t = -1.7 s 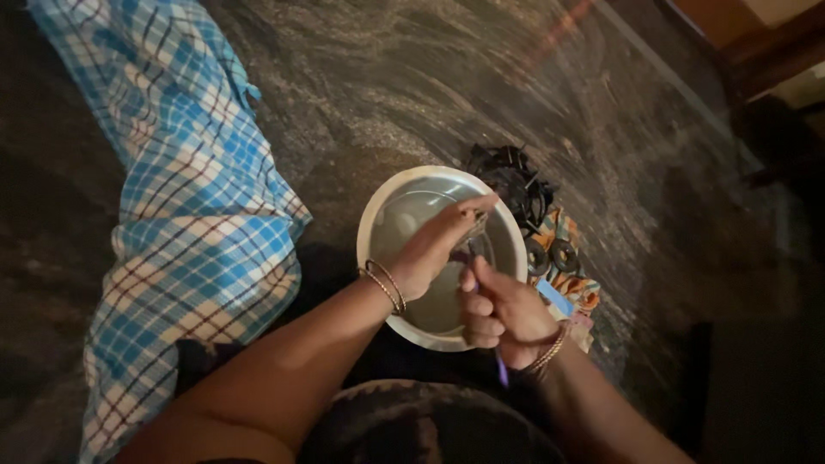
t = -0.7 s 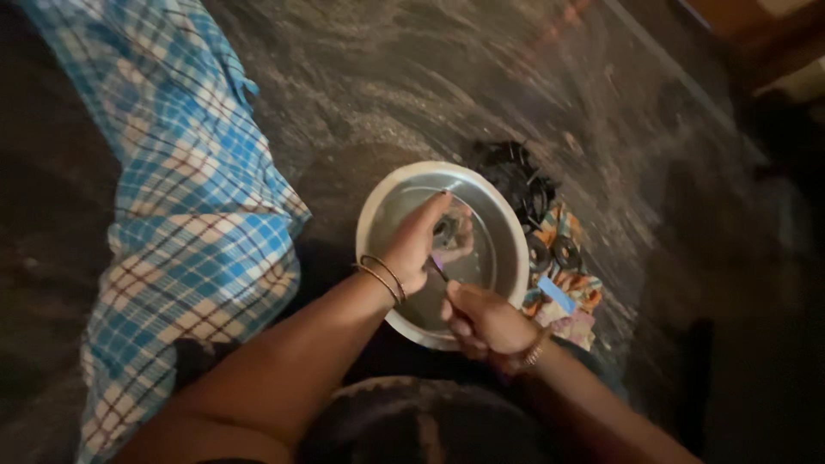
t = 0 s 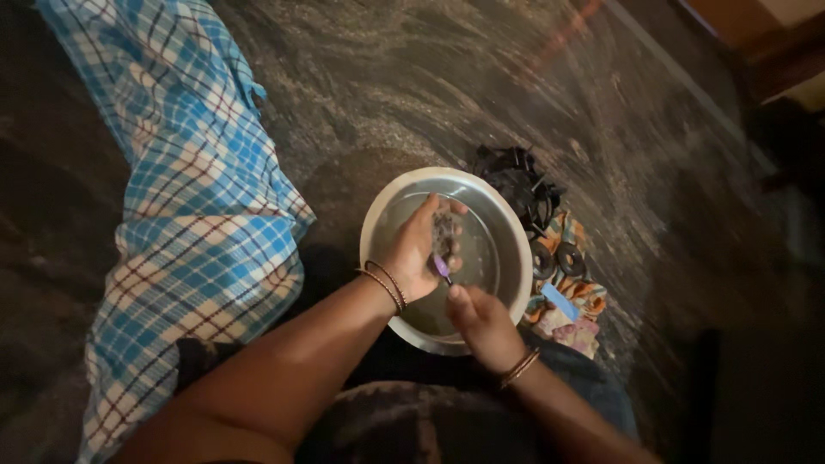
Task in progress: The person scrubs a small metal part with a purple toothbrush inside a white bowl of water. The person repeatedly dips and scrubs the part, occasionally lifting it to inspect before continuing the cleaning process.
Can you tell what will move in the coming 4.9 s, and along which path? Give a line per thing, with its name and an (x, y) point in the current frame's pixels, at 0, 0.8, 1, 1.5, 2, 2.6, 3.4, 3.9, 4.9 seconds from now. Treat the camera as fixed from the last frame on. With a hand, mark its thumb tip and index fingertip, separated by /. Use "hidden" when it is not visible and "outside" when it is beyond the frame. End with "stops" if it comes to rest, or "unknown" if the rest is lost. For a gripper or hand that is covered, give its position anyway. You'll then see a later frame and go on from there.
round metal stove burner: (445, 235) (444, 252) (440, 247) (434, 239) (439, 255) (438, 252) (434, 233) (435, 234) (443, 243)
purple and black toothbrush: (449, 281) (457, 261) (455, 266) (446, 279) (450, 266) (451, 267) (460, 267) (446, 271) (456, 270)
left hand: (435, 199)/(460, 217) (426, 206)/(448, 226) (422, 202)/(444, 221) (416, 199)/(442, 220) (421, 205)/(446, 227) (421, 203)/(445, 223) (423, 199)/(449, 197) (421, 198)/(436, 205) (429, 202)/(470, 215)
right hand: (457, 283)/(455, 309) (460, 276)/(457, 303) (460, 277)/(456, 301) (452, 279)/(450, 305) (452, 280)/(446, 305) (454, 279)/(450, 307) (459, 279)/(458, 301) (455, 279)/(456, 292) (470, 275)/(470, 288)

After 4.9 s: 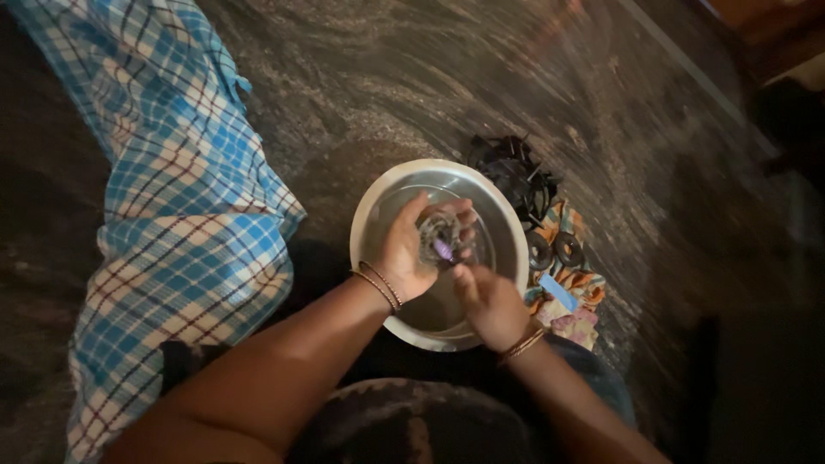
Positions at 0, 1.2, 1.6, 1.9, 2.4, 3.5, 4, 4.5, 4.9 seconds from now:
round metal stove burner: (438, 236) (442, 247) (442, 250) (435, 250) (415, 254) (413, 250) (413, 252) (411, 251) (406, 248)
purple and black toothbrush: (452, 263) (464, 249) (448, 262) (462, 245) (442, 253) (403, 276) (407, 277) (408, 275) (470, 252)
left hand: (423, 195)/(466, 207) (417, 203)/(467, 219) (416, 205)/(464, 224) (407, 210)/(455, 228) (387, 210)/(429, 225) (388, 214)/(436, 232) (388, 215)/(437, 232) (387, 213)/(435, 229) (395, 208)/(425, 220)
right hand: (467, 268)/(467, 280) (461, 265)/(464, 276) (461, 261)/(458, 272) (456, 261)/(456, 275) (433, 271)/(425, 288) (422, 279)/(419, 282) (422, 281)/(425, 282) (427, 279)/(422, 283) (468, 264)/(461, 284)

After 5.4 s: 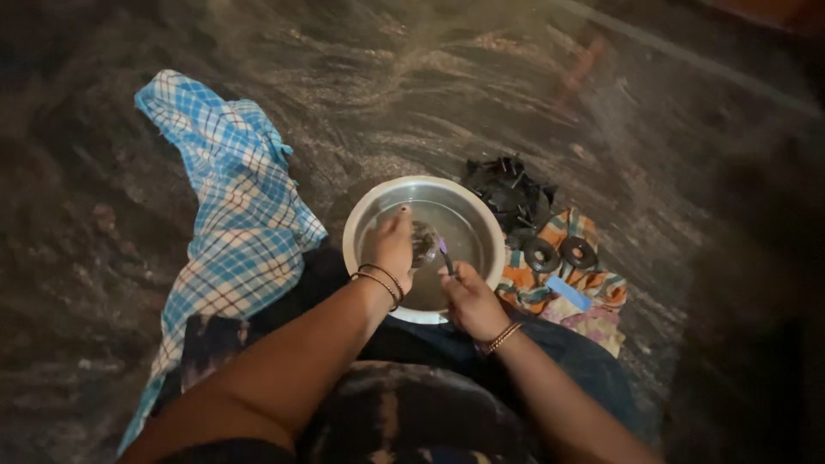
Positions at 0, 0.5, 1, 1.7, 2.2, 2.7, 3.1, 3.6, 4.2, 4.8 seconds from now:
round metal stove burner: (423, 241) (421, 267) (436, 245) (442, 236) (447, 221) (438, 233) (440, 235) (441, 241) (446, 234) (439, 242)
purple and black toothbrush: (449, 263) (440, 280) (463, 264) (451, 276) (444, 264) (463, 270) (459, 273) (440, 282) (447, 263) (465, 283)
left hand: (402, 212)/(416, 216) (411, 219)/(432, 229) (419, 208)/(448, 210) (436, 203)/(456, 203) (438, 194)/(455, 204) (440, 201)/(449, 217) (435, 200)/(445, 215) (437, 208)/(448, 222) (434, 197)/(454, 212) (444, 209)/(453, 221)
right hand: (445, 276)/(442, 275) (444, 299)/(439, 266) (473, 288)/(472, 262) (461, 290)/(460, 281) (452, 291)/(440, 301) (472, 283)/(472, 278) (470, 287)/(466, 283) (451, 298)/(450, 308) (459, 285)/(449, 303) (478, 302)/(483, 297)

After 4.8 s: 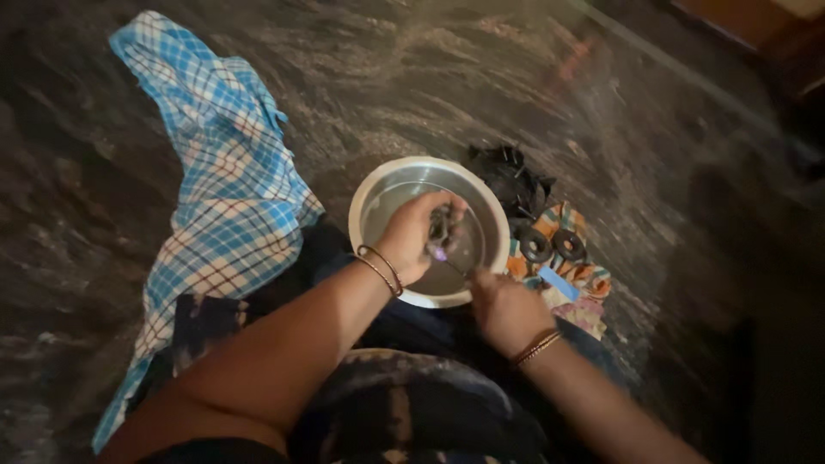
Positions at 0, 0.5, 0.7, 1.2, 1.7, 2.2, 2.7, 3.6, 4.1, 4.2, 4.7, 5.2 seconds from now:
round metal stove burner: (441, 227) (449, 236) (450, 241) (442, 241) (437, 236) (438, 230) (437, 230) (433, 226) (426, 235) (434, 242) (434, 241) (430, 220)
purple and black toothbrush: (460, 269) (443, 272) (470, 269) (461, 275) (450, 275) (434, 264) (427, 275) (438, 270) (458, 276) (431, 284) (442, 275) (427, 258)
left hand: (448, 193)/(458, 206) (446, 193)/(459, 213) (458, 203)/(467, 219) (450, 203)/(457, 218) (439, 200)/(452, 214) (436, 193)/(448, 207) (441, 201)/(454, 218) (430, 189)/(444, 202) (435, 202)/(441, 216) (446, 208)/(454, 225) (441, 204)/(446, 217) (416, 182)/(445, 187)
right hand: (473, 288)/(476, 283) (455, 291)/(456, 295) (489, 291)/(494, 283) (473, 297)/(476, 288) (456, 287)/(461, 287) (439, 281)/(443, 287) (433, 296)/(425, 315) (439, 280)/(442, 289) (470, 294)/(470, 287) (436, 298)/(434, 310) (448, 285)/(451, 299) (430, 267)/(426, 292)

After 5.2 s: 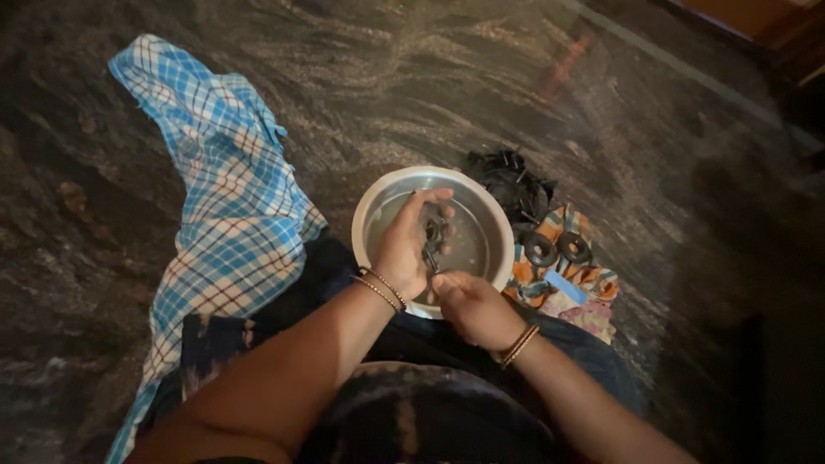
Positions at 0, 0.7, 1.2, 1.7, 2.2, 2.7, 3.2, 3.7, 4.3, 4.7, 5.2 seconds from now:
purple and black toothbrush: (432, 267) (439, 255) (444, 272) (431, 277) (426, 270) (438, 271) (433, 267) (453, 272) (445, 268) (461, 272) (459, 275)
left hand: (418, 192)/(447, 196) (419, 185)/(443, 189) (425, 193)/(435, 209) (420, 204)/(435, 221) (419, 200)/(444, 205) (421, 193)/(438, 210) (417, 192)/(437, 203) (419, 196)/(446, 206) (421, 197)/(444, 206) (434, 207)/(449, 225) (424, 200)/(438, 217)
right hand: (435, 276)/(432, 302) (443, 279)/(441, 281) (451, 289)/(455, 284) (441, 294)/(444, 287) (428, 290)/(424, 301) (440, 289)/(436, 299) (437, 291)/(440, 292) (461, 291)/(463, 291) (448, 288)/(449, 297) (483, 293)/(483, 286) (467, 289)/(473, 289)

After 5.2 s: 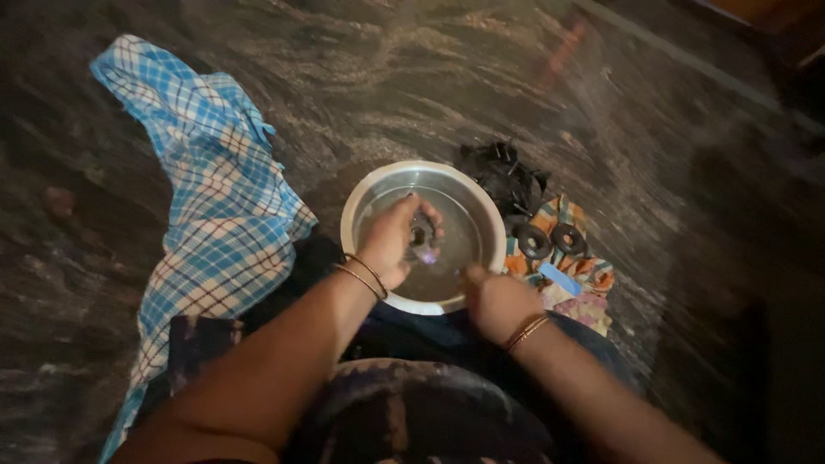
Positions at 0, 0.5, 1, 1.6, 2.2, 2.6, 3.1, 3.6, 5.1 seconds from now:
round metal stove burner: (421, 233) (423, 228) (417, 230) (436, 241) (437, 238) (428, 226) (434, 241) (433, 223) (434, 236)
purple and black toothbrush: (454, 269) (437, 278) (469, 265) (455, 258) stops
left hand: (416, 195)/(430, 212) (412, 193)/(437, 211) (392, 193)/(427, 208) (424, 201)/(445, 213) (425, 195)/(444, 208) (423, 194)/(439, 205) (425, 195)/(443, 208) (425, 191)/(447, 208) (424, 198)/(448, 211)
right hand: (462, 284)/(468, 283) (443, 291)/(446, 289) (475, 284)/(462, 297) (455, 280)/(451, 288) (456, 274)/(454, 282) stops

